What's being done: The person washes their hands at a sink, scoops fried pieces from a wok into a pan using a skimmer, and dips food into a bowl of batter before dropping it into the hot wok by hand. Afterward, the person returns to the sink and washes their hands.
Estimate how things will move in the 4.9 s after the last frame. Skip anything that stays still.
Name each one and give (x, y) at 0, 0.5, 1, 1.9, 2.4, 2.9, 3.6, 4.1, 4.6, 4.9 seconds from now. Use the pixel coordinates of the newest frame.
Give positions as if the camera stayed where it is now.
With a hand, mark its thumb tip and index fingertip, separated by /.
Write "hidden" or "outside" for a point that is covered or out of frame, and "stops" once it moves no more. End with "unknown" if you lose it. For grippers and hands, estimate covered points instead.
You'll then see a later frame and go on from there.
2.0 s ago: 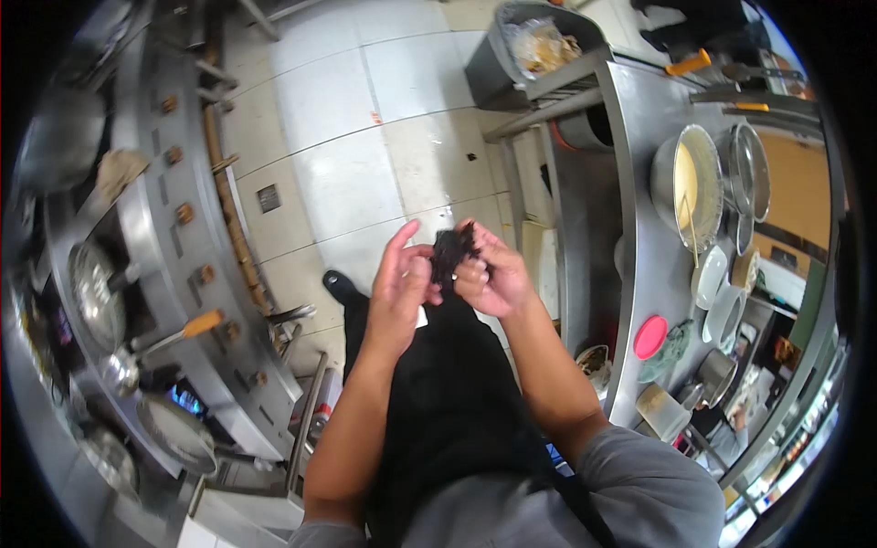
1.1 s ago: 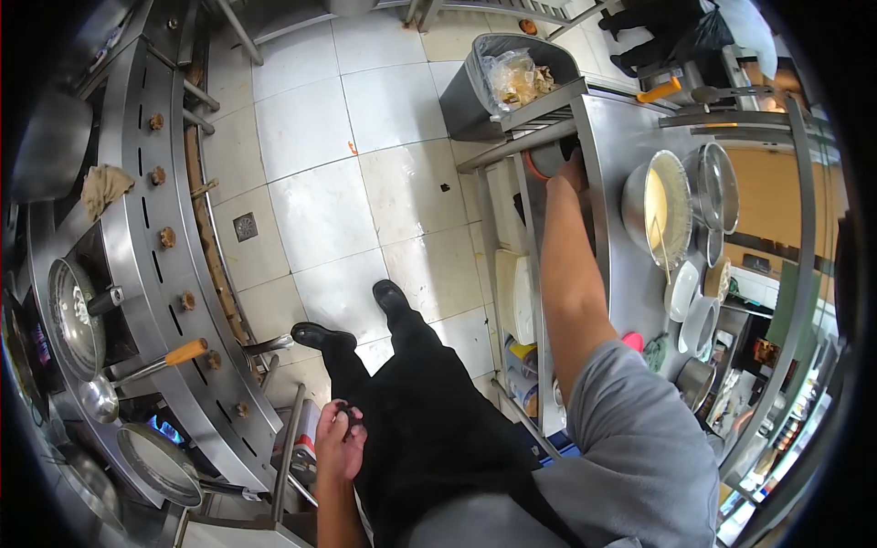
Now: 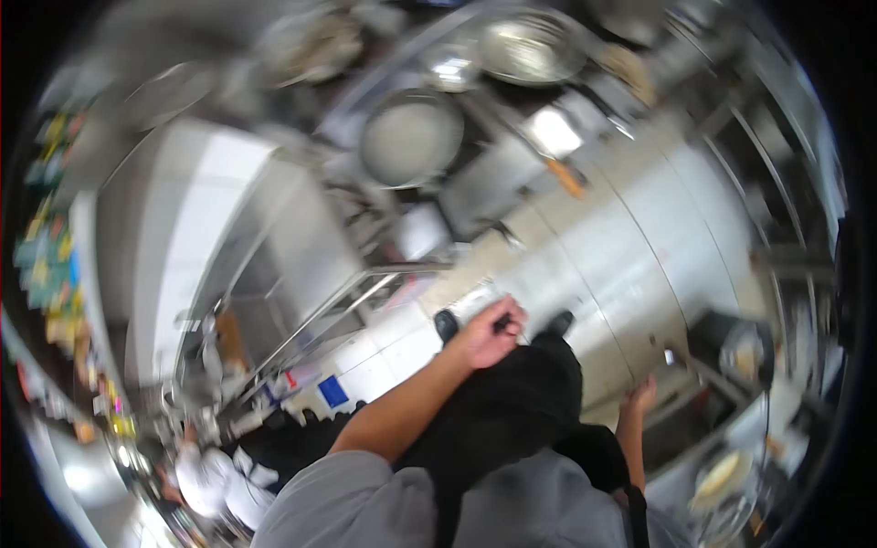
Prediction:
small torn piece of seaweed: (502, 323) (402, 315) (316, 305) (211, 334) stops
left hand: (506, 295)/(510, 309) (248, 327)/(252, 321) (226, 305)/(229, 302) (236, 319)/(236, 315) (243, 315)/(240, 311) (234, 314)/(235, 312) (295, 347)/(292, 355) (402, 138)/(405, 144) (509, 357)/(510, 347) (514, 357)/(515, 347)
right hand: (650, 374)/(647, 371) (491, 305)/(490, 315) (274, 312)/(276, 310) (215, 344)/(213, 343) (218, 308)/(223, 303) (200, 302)/(202, 311) (468, 346)/(477, 338) (533, 480)/(536, 472) outside outside

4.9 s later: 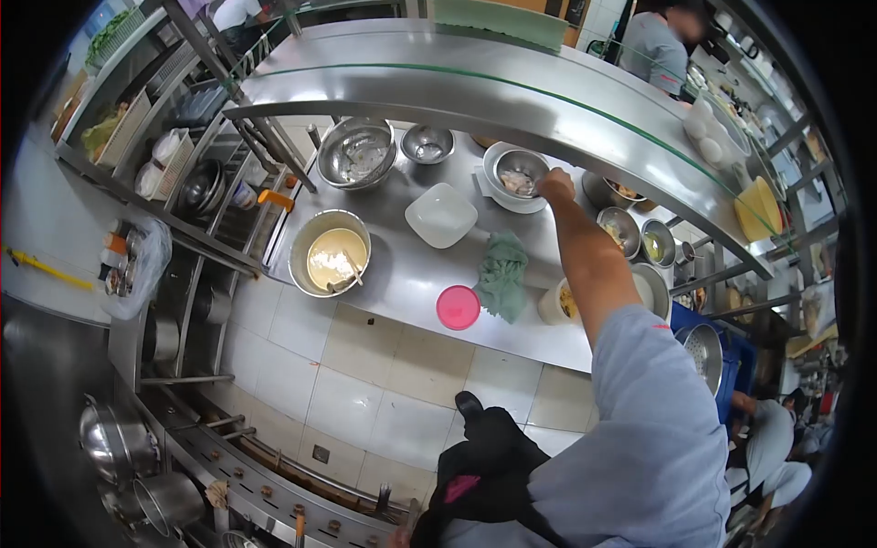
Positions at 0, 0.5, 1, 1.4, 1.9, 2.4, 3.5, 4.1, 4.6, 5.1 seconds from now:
small steel bowl: (519, 173) (479, 213) outside outside outside hidden hidden hidden hidden hidden
raw pink meat pieces: (515, 181) (475, 216) outside outside hidden hidden hidden hidden hidden hidden
left hand: (402, 519)/(400, 517) (389, 487)/(386, 476) outside outside outside outside (255, 504)/(254, 501) outside outside outside
right hand: (539, 181)/(554, 174) (503, 186)/(506, 167) outside/(316, 538) (345, 542)/(341, 531) (343, 528)/(339, 520) (329, 500)/(334, 492) (277, 189)/(281, 191) (224, 350)/(231, 347) (200, 353)/(204, 352) (208, 344)/(212, 345)

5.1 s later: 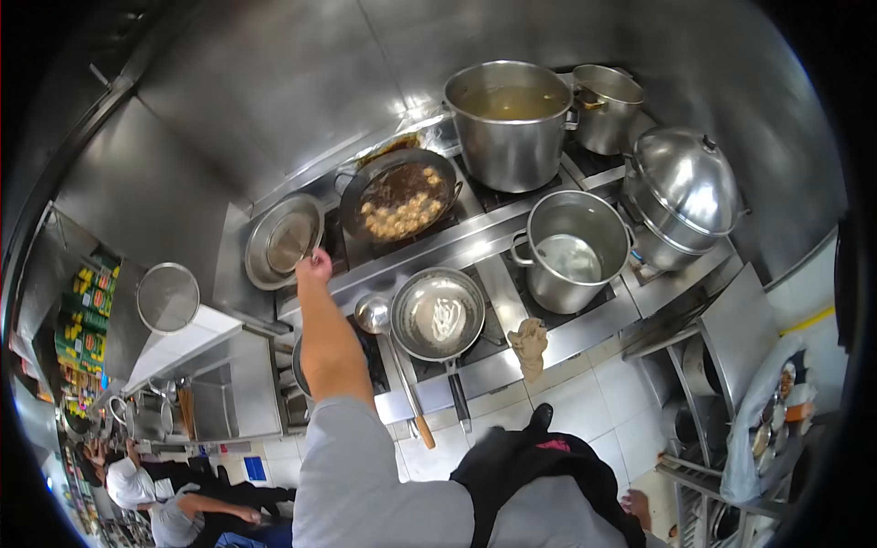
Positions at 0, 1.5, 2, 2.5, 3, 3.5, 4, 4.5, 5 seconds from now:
wire mesh skimmer: (289, 241) (412, 198) (416, 192) (404, 189) (410, 190) (419, 191) (409, 195) (396, 189) (394, 196)
golden fried pieces: (403, 215) (419, 200) (422, 187) (412, 184) (419, 185) (420, 190) (413, 193) (401, 186) (401, 193)
left hand: (308, 249)/(311, 242) (394, 243)/(406, 243) (407, 229)/(418, 228) (398, 231)/(403, 231) (415, 239)/(418, 240) (415, 242)/(419, 243) (406, 250)/(409, 251) (394, 250)/(399, 251) (391, 254)/(397, 255)
right hand: (631, 487)/(627, 487) (494, 384)/(490, 383) (495, 386)/(491, 388) (513, 389)/(510, 391) (525, 396)/(522, 397) (492, 387)/(492, 387) stops

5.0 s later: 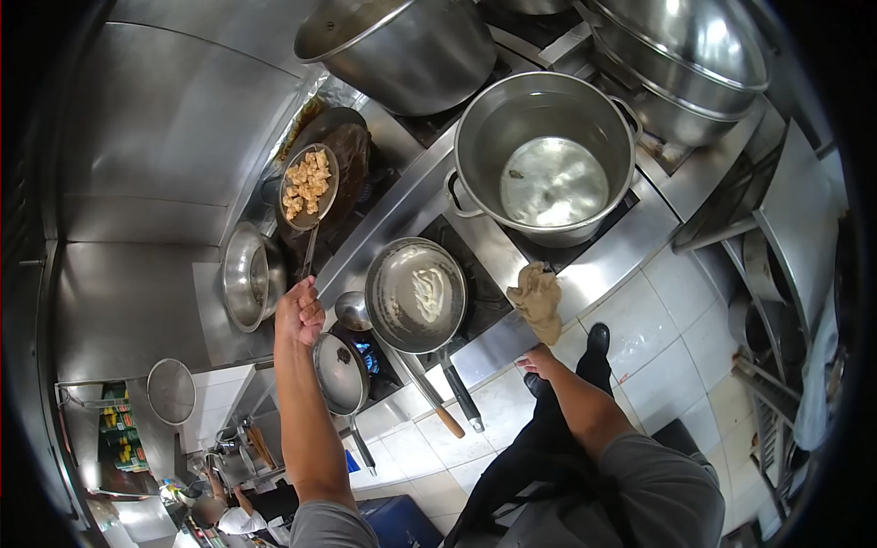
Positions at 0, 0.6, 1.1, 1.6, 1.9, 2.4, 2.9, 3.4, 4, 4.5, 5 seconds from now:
wire mesh skimmer: (308, 188) (243, 204) (229, 217) (247, 243) (268, 290) (357, 326) (302, 325) (246, 196) (302, 186) (252, 213) (281, 205)
golden fried pieces: (307, 184) (265, 184) (265, 176) (285, 195) (301, 238) (386, 298) (423, 303) stops
left hand: (304, 277)/(310, 276) (278, 299)/(280, 300) (270, 299)/(272, 300) (280, 313)/(283, 313) (301, 384)/(308, 384) (381, 430)/(380, 425) (357, 431)/(362, 431) (258, 278)/(258, 278) (311, 264)/(304, 271) (273, 290)/(276, 292) (301, 267)/(307, 274)
right hand: (516, 345)/(520, 341) (616, 366)/(618, 363) (643, 398)/(643, 393) (643, 442)/(643, 435) (635, 445)/(634, 441) (664, 394)/(664, 389) (666, 392)/(665, 388) (664, 425)/(663, 420) (659, 437)/(657, 434) (668, 406)/(667, 396) (667, 429)/(665, 424)

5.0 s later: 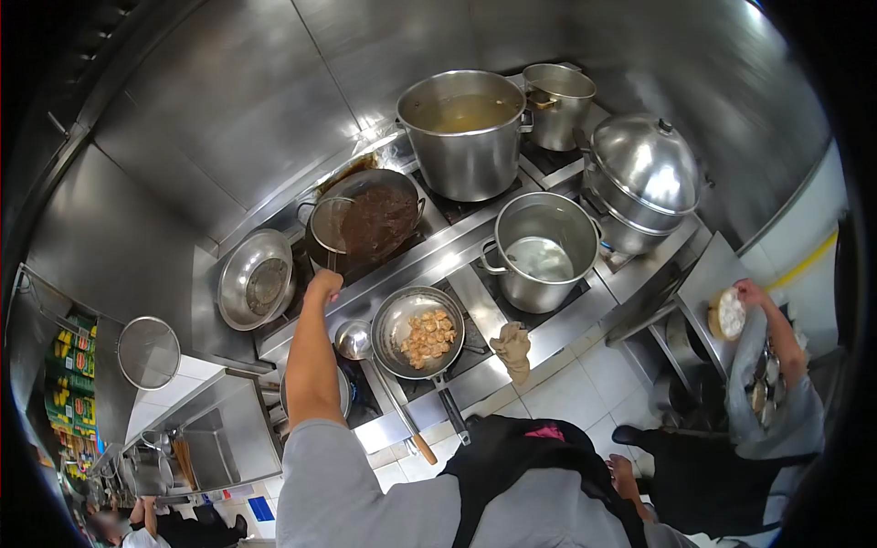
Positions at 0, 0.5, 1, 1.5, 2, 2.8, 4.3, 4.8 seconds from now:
wire mesh skimmer: (337, 225) (376, 212) (305, 207) (359, 215) (371, 221) (355, 230) (364, 210) (353, 221)
left hand: (335, 282)/(337, 289) (363, 271)/(364, 274) (303, 274)/(303, 274) (354, 270)/(357, 274) (341, 279)/(343, 283) (349, 285)/(350, 290) (357, 265)/(358, 269) (321, 287)/(324, 290)
right hand: (613, 453)/(609, 452) (597, 457)/(596, 453) (604, 450)/(602, 447) (601, 453)/(599, 450) (592, 459)/(589, 454) (596, 464)/(594, 460) (596, 472)/(594, 467) (598, 454)/(595, 451)

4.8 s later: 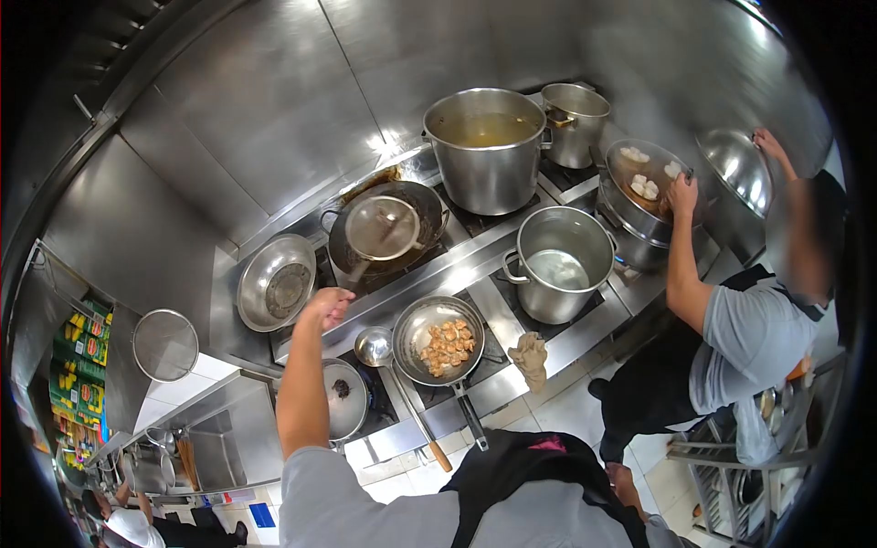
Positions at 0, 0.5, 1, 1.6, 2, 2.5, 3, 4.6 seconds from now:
wire mesh skimmer: (382, 227) (363, 235) (396, 228) (341, 157) (391, 233) (358, 215) (216, 424) (252, 337)
left hand: (348, 290)/(351, 293) (354, 285)/(358, 291) (376, 279)/(377, 282) (309, 223)/(316, 222) (378, 286)/(382, 286) (357, 273)/(362, 272) (256, 503)/(261, 499) (280, 361)/(281, 350)
right hand: (611, 462)/(608, 459) (605, 473)/(603, 472) (591, 488)/(588, 484) (591, 481)/(587, 477) (584, 514)/(582, 518) (560, 533)/(557, 533) (505, 519)/(507, 519) outside

